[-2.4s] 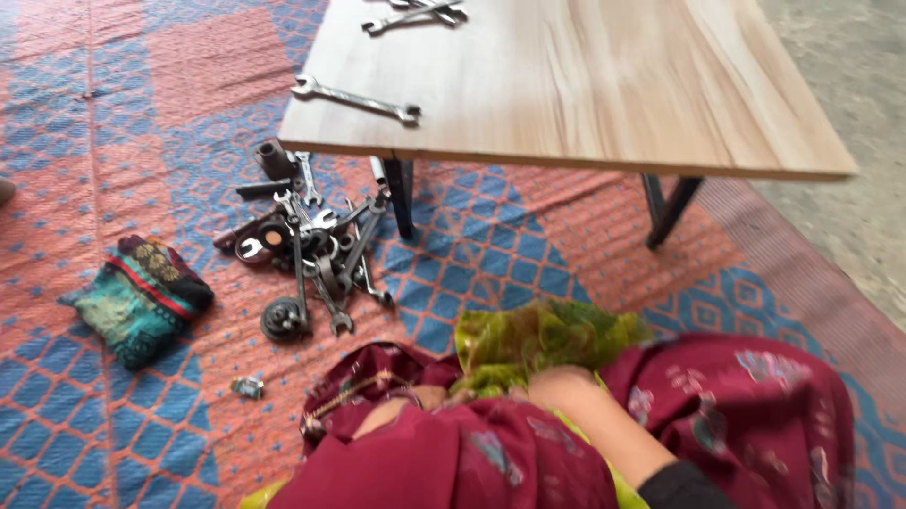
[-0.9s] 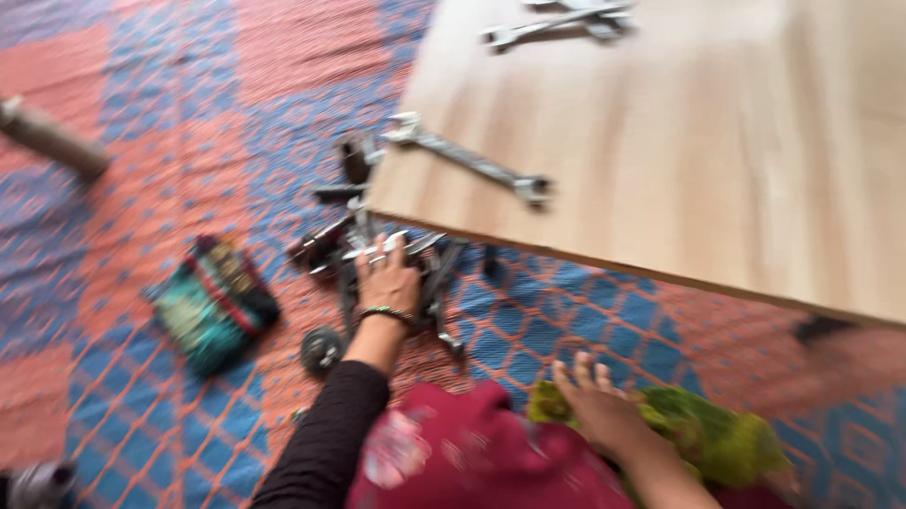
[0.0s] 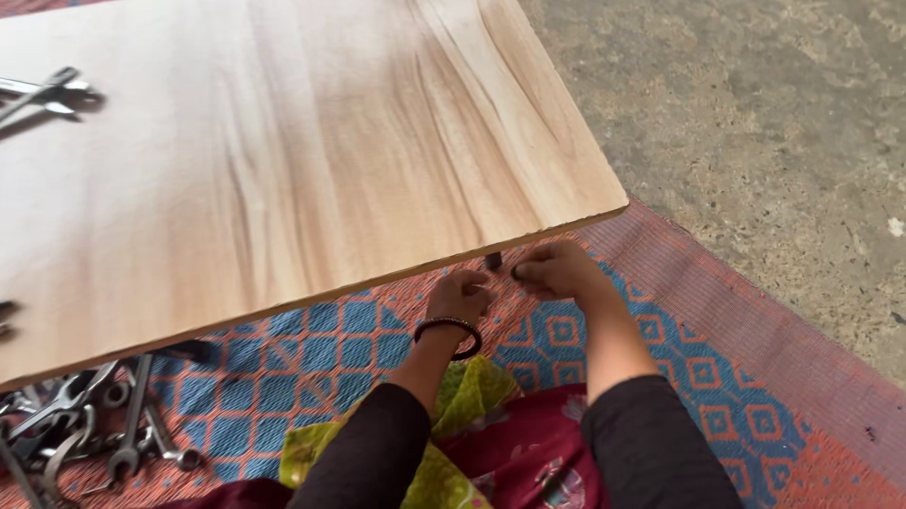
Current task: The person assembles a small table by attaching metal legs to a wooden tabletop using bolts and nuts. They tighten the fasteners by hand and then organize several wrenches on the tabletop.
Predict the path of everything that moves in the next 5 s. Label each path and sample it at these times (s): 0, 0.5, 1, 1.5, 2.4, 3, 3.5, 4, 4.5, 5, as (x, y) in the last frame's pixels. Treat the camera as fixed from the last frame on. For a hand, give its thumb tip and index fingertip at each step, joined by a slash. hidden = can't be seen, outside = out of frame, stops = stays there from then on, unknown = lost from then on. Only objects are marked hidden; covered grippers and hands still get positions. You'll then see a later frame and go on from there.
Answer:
small wooden table with black metal legs: (269, 148) (269, 148) (269, 148) (269, 148) (269, 148) (269, 148) (331, 170) (324, 162) (329, 154) (327, 153)
left hand: (492, 293)/(484, 281) (494, 302)/(483, 298) (490, 292)/(481, 294) (482, 286)/(479, 291) (462, 282)/(472, 288) (438, 276)/(455, 274) (439, 298)/(457, 292) (486, 292)/(493, 306) (507, 291)/(494, 293) (463, 261)/(481, 272)
right hand: (517, 270)/(517, 271) (524, 272)/(524, 276) (516, 265)/(516, 268) (520, 261)/(521, 264) (524, 294)/(528, 301) (532, 256)/(534, 267) (639, 151)/(560, 141) (630, 153)/(564, 138) (626, 137)/(558, 120) (629, 139)/(561, 122)

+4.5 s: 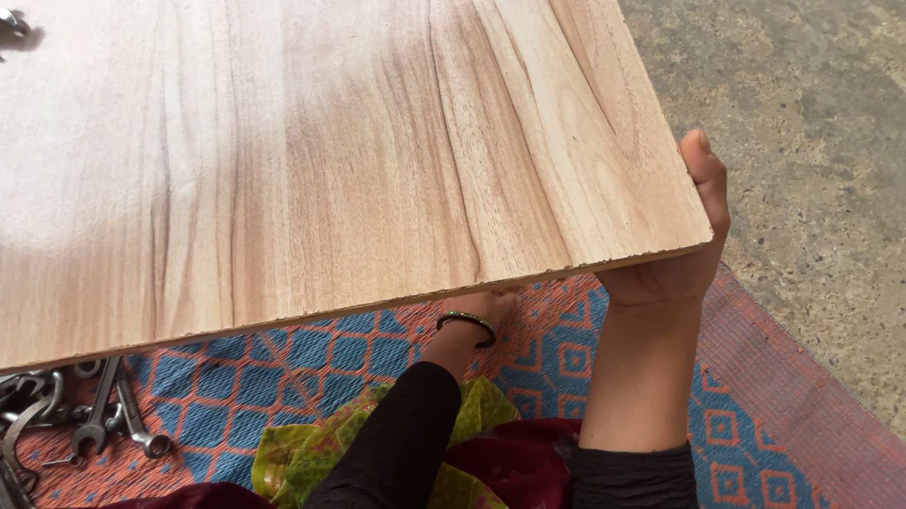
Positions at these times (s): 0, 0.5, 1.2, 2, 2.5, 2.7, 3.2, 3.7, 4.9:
small wooden table with black metal legs: (319, 120) (316, 119) (315, 112) (311, 114) (313, 128) (316, 139) (315, 131) (307, 126) (301, 123)
left hand: (518, 299)/(502, 298) (470, 260)/(490, 274) (509, 293)/(505, 296) (520, 280)/(498, 278) (520, 291)/(502, 285) (509, 292)/(493, 283) (506, 299)/(494, 284) (506, 295)/(488, 296) (515, 282)/(489, 281)

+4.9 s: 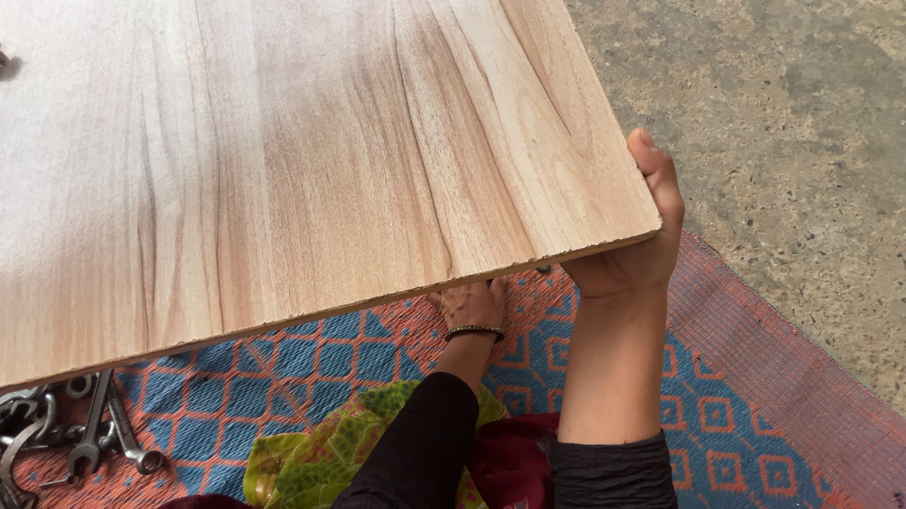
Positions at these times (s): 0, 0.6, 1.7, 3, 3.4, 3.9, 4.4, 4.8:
small wooden table with black metal legs: (269, 134) (269, 139) (273, 144) (249, 134) stops
left hand: (502, 277)/(477, 277) (494, 274)/(477, 278) (498, 280)/(488, 279) (254, 271)/(215, 193) (257, 269)/(222, 193) (381, 382)/(383, 365) (488, 311)/(472, 291) (486, 277)/(473, 272)
right hand: (653, 137)/(571, 115) (648, 142)/(574, 120) (646, 148)/(575, 129) (393, 186)/(443, 122) (440, 162)/(484, 105) (611, 219)/(623, 205) (533, 291)/(540, 269) (534, 290)/(537, 273)

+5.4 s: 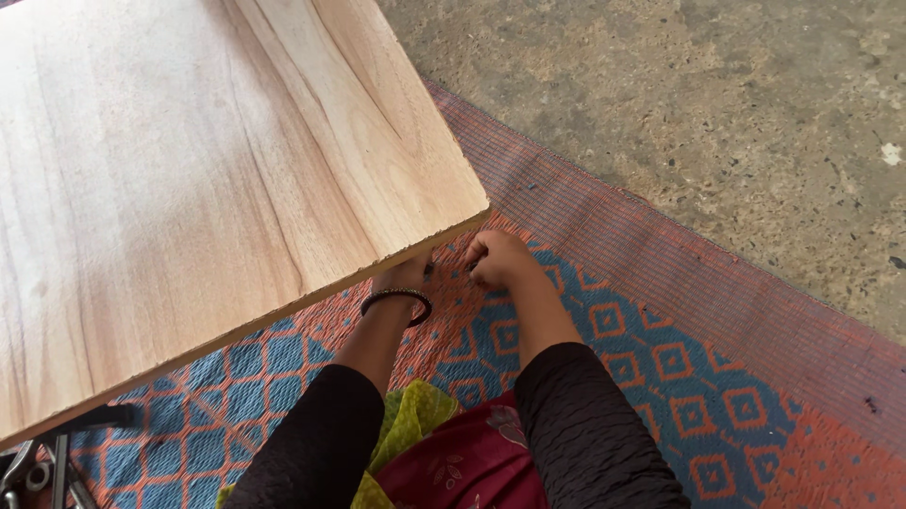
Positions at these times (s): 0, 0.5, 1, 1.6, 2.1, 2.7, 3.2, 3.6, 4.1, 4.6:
small wooden table with black metal legs: (163, 163) (165, 159) (159, 156) (159, 146) (159, 147) (158, 139) (159, 140) (160, 141) (153, 148) (156, 152)
small dark metal nut: (471, 264) (466, 263) (453, 251) (441, 258) stops
left hand: (431, 240)/(421, 262) (429, 248)/(427, 275) (427, 246)/(422, 259) (429, 239)/(421, 241) (430, 240)/(424, 241) (433, 241)/(425, 243) (433, 242)/(426, 244) (432, 242)/(425, 246) (424, 231)/(420, 240) (426, 231)/(421, 240)
right hand: (474, 277)/(471, 262) (471, 270)/(465, 258) (457, 252)/(452, 244) (448, 271)/(440, 247) (447, 260)/(441, 247) (443, 259)/(446, 261) (440, 265)/(446, 266) (440, 267)/(447, 255) (426, 275)/(441, 253) (428, 275)/(442, 257)

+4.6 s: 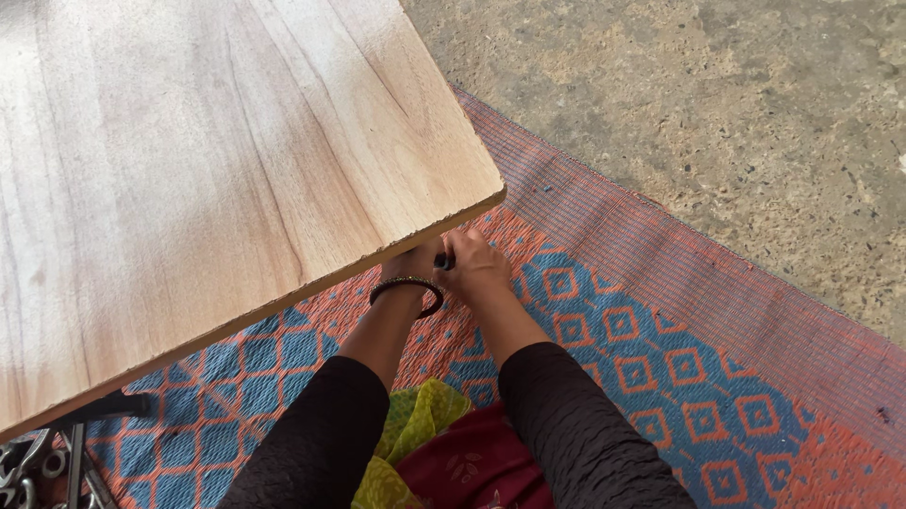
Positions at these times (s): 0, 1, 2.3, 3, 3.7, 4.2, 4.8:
small wooden table with black metal legs: (170, 148) (177, 164) outside stops
left hand: (435, 231)/(430, 240) (445, 248)/(433, 261) (86, 306)/(36, 238) (83, 313)/(35, 239) (35, 360)/outside outside outside
right hand: (437, 275)/(451, 257) (441, 290)/(454, 254) (288, 182)/(322, 108) (323, 181)/(354, 108) (366, 189)/(386, 116) outside outside

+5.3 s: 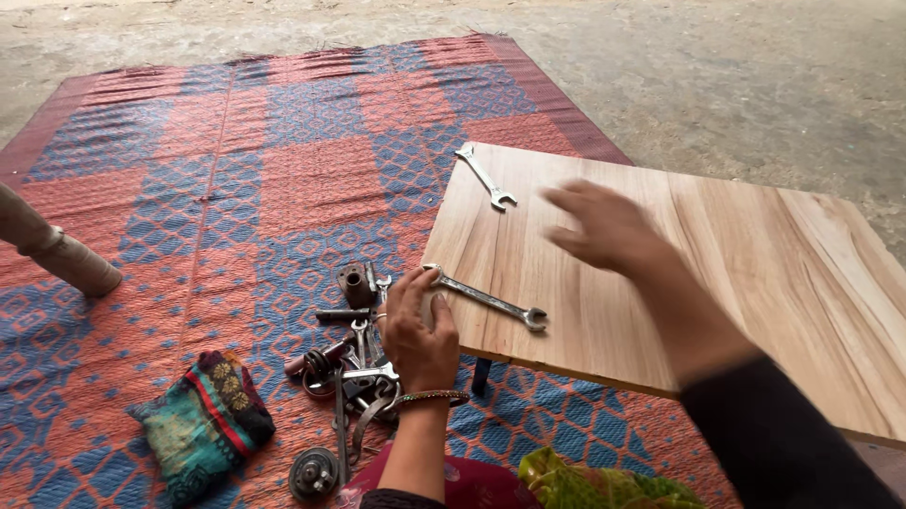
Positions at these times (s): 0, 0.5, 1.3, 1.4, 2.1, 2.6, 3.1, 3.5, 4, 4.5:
silver open-ended wrench: (486, 297) (486, 297) (614, 266) (666, 269) (729, 267) (668, 255) (644, 248) stops
silver wrench with wide flat jaws: (484, 178) (499, 205) (647, 285) (698, 297) (756, 293) (690, 269) (668, 260) stops
long silver open-ended wrench: (575, 237) (636, 261) (686, 266) (740, 274) (805, 311) (739, 314) (712, 306) stops
slim silver open-ended wrench: (570, 244) (629, 268) (679, 265) (733, 273) (863, 322) (863, 322) (820, 284) (829, 285) (859, 296) (856, 299)
left hand: (436, 299)/(437, 276) (433, 301)/(442, 288) (650, 296)/(620, 255) (690, 303)/(669, 261) (764, 315)/(726, 273) (683, 292)/(665, 254) (698, 303)/(672, 259) (699, 305)/(674, 258) (708, 314)/(679, 261) (720, 314)/(700, 243)
right hand: (549, 240)/(547, 197) (499, 252)/(504, 243) (687, 296)/(672, 272) (734, 308)/(719, 283) (859, 332)/(860, 297) (770, 350)/(762, 314) (792, 322)/(809, 295) (815, 329)/(835, 314) (849, 348)/(872, 334) (841, 345)/(870, 334)

